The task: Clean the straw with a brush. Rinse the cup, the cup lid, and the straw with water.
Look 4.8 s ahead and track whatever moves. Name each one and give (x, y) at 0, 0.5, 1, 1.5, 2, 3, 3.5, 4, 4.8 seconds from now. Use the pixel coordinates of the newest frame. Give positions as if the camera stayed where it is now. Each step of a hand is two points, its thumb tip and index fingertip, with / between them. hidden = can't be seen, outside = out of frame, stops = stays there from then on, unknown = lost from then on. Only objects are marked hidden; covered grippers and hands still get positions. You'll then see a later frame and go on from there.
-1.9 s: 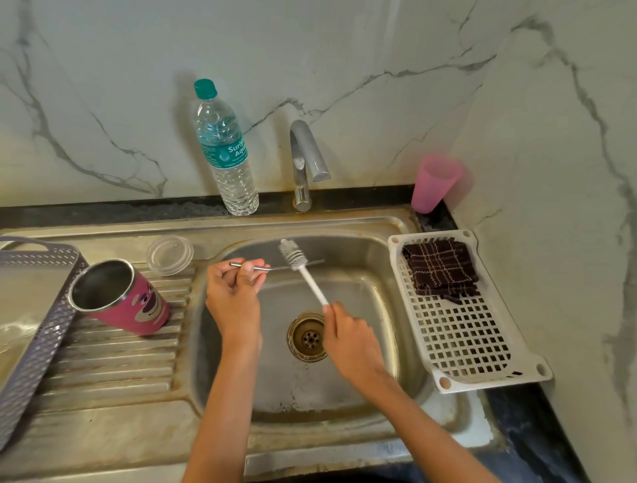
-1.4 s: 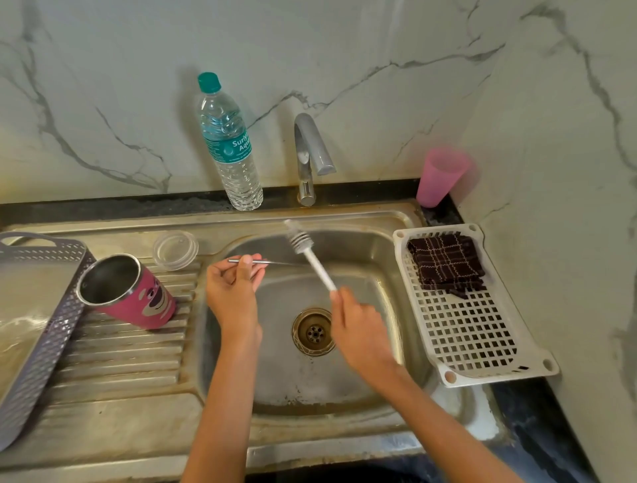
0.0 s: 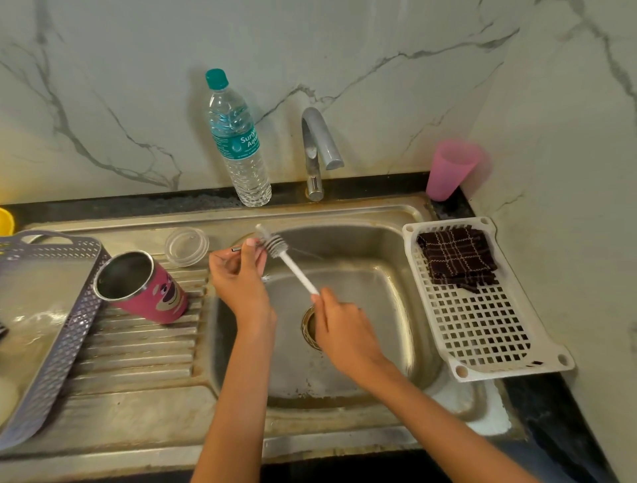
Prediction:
bent metal straw: (273, 248) (251, 229) (209, 205) (197, 224) (193, 231) stops
white bottle brush with grey handle: (317, 295) (357, 295) (350, 290) (356, 290) (360, 296) (444, 166) (533, 29) (477, 96) (485, 96)
left hand: (249, 244)/(240, 254) (234, 225)/(221, 232) (231, 215)/(240, 198) (222, 224)/(232, 209) (226, 227)/(226, 222) (338, 227)/(341, 224) (371, 187)/(376, 182) (346, 214)/(350, 212) (241, 281)/(242, 280)
right hand: (315, 295)/(321, 309) (356, 292)/(358, 305) (349, 288)/(352, 305) (355, 289)/(357, 304) (355, 296)/(350, 291) (426, 179)/(418, 183) (510, 48)/(504, 65) (463, 112)/(474, 106) (315, 229)/(310, 227)

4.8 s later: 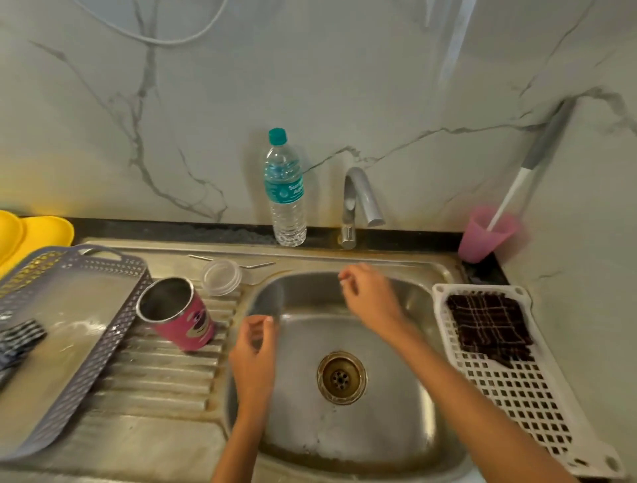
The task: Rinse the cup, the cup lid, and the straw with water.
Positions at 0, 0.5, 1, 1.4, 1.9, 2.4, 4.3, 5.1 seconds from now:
pink steel cup with bear face: (178, 315) (173, 313) (235, 298) (320, 296) (339, 291) (351, 288) (342, 306) (330, 298)
left hand: (269, 321)/(270, 320) (183, 326)/(146, 321) (265, 315)/(227, 283) (342, 317)/(311, 281) (359, 313)/(330, 276) (361, 313)/(346, 270) (325, 282)/(332, 294) (313, 285)/(321, 294)
right hand: (346, 278)/(340, 275) (211, 329)/(209, 293) (276, 313)/(264, 291) (351, 238)/(353, 224) (349, 254)/(343, 238) (342, 286)/(338, 300) (336, 298)/(331, 286) (336, 275)/(328, 296)

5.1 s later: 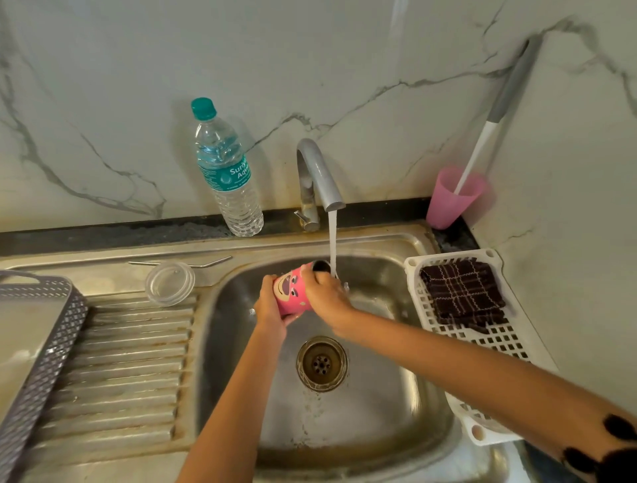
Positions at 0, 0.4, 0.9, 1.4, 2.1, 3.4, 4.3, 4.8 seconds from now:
pink steel cup with bear face: (300, 289) (300, 288) (303, 287) (302, 288) (330, 312) (309, 281) (322, 301) (335, 311)
left hand: (279, 277)/(289, 284) (286, 276)/(297, 288) (288, 277)/(299, 283) (285, 280)/(298, 288) (311, 274)/(313, 289) (291, 259)/(304, 279) (290, 276)/(307, 290) (314, 256)/(323, 271)
right hand: (302, 265)/(297, 287) (292, 283)/(306, 291) (295, 274)/(311, 291) (307, 304)/(306, 292) (311, 281)/(312, 289) (307, 284)/(314, 275) (335, 274)/(338, 280) (313, 262)/(312, 282)

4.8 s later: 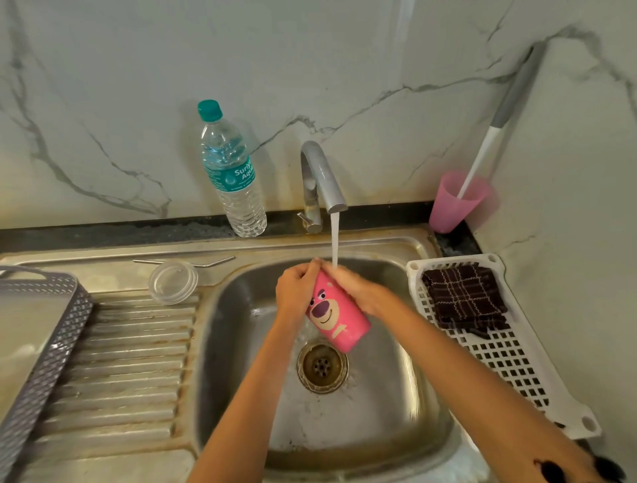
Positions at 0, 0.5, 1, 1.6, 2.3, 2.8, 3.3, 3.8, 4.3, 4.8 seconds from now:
pink steel cup with bear face: (335, 313) (322, 312) (309, 289) (321, 286) (306, 287) (329, 329) (325, 293) (338, 298) (339, 275) (323, 283)
left hand: (316, 257)/(324, 272) (286, 285)/(297, 293) (289, 278)/(310, 292) (301, 272)/(318, 287) (286, 281)/(304, 291) (309, 287)/(329, 296) (293, 284)/(301, 291) (345, 264)/(337, 281) (356, 265)/(348, 252) (316, 304)/(308, 284)
right hand: (315, 263)/(313, 283) (311, 279)/(321, 281) (320, 308)/(315, 295) (327, 311)/(325, 304) (300, 301)/(318, 309) (311, 291)/(317, 297) (326, 261)/(321, 269) (350, 285)/(336, 299) (362, 279)/(339, 280) (331, 275)/(346, 256)

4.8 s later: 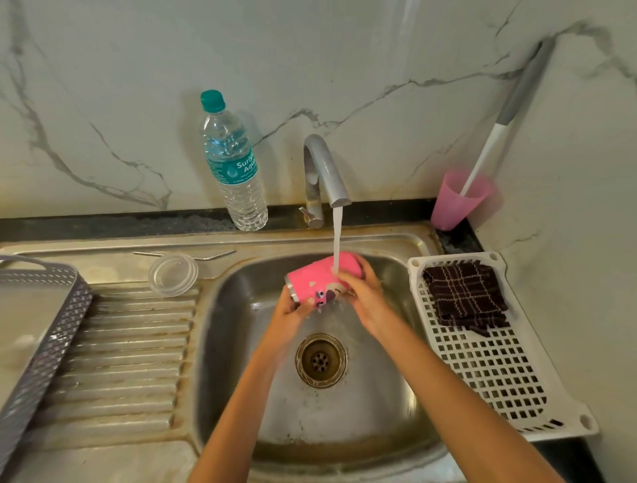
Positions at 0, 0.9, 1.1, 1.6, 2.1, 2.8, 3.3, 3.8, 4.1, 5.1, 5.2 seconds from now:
pink steel cup with bear face: (323, 279) (295, 306) (265, 304) (133, 341) (127, 344) stops
clear round cup lid: (173, 275) (173, 275) (173, 275) (173, 275) (173, 275) (194, 278) (312, 277) (333, 271) (326, 277) stops
left hand: (316, 300)/(309, 280) (304, 326)/(283, 285) (264, 330)/(246, 284) (132, 372)/(107, 328) (125, 383)/(84, 370) (213, 349)/(215, 345) (287, 265)/(319, 266) (319, 259)/(347, 268) (309, 267)/(338, 271) (309, 273)/(324, 277) (308, 269)/(324, 273)
right hand: (332, 270)/(347, 252) (295, 330)/(307, 271) (264, 345)/(271, 286) (141, 382)/(151, 313) (191, 334)/(171, 297) (217, 283)/(211, 281) (329, 293)/(325, 288) (320, 287)/(324, 286) (331, 265)/(321, 273) (332, 255)/(326, 267) (322, 256)/(326, 274)

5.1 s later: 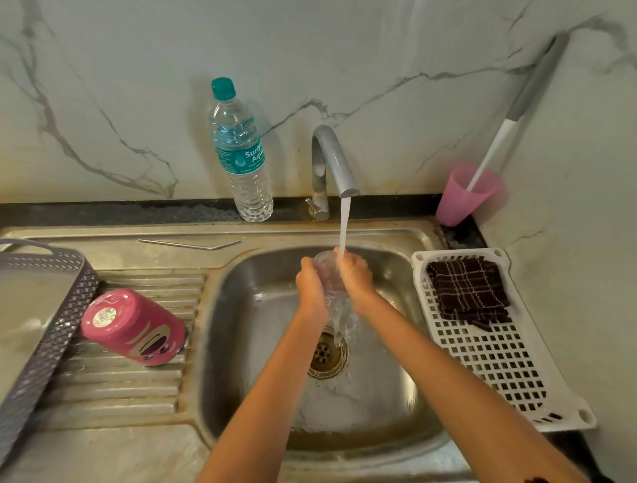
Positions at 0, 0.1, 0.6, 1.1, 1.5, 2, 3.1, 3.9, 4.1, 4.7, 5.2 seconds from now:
bent metal straw: (189, 246) (189, 246) (189, 246) (189, 246) (189, 246) (189, 246) (189, 246) (189, 246) (191, 247) (203, 244) (313, 270)
clear round cup lid: (329, 271) (329, 274) (328, 263) (325, 274) (319, 271) (324, 266) (292, 291) (183, 272) (181, 275) stops
left hand: (314, 264)/(329, 268) (312, 260)/(329, 265) (318, 238)/(332, 245) (304, 253)/(323, 264) (305, 252)/(328, 257) (313, 249)/(328, 252) (281, 280)/(274, 282) (198, 282)/(159, 281) (194, 281)/(153, 286) (228, 270)/(198, 259) (303, 252)/(315, 248)
right hand: (337, 248)/(330, 259) (327, 247)/(330, 265) (330, 234)/(326, 253) (322, 246)/(318, 260) (317, 246)/(316, 255) (317, 274)/(311, 264) (311, 285)/(307, 278) (208, 269)/(206, 263) (211, 258)/(208, 257) (247, 250)/(243, 251) (334, 308)/(327, 301)

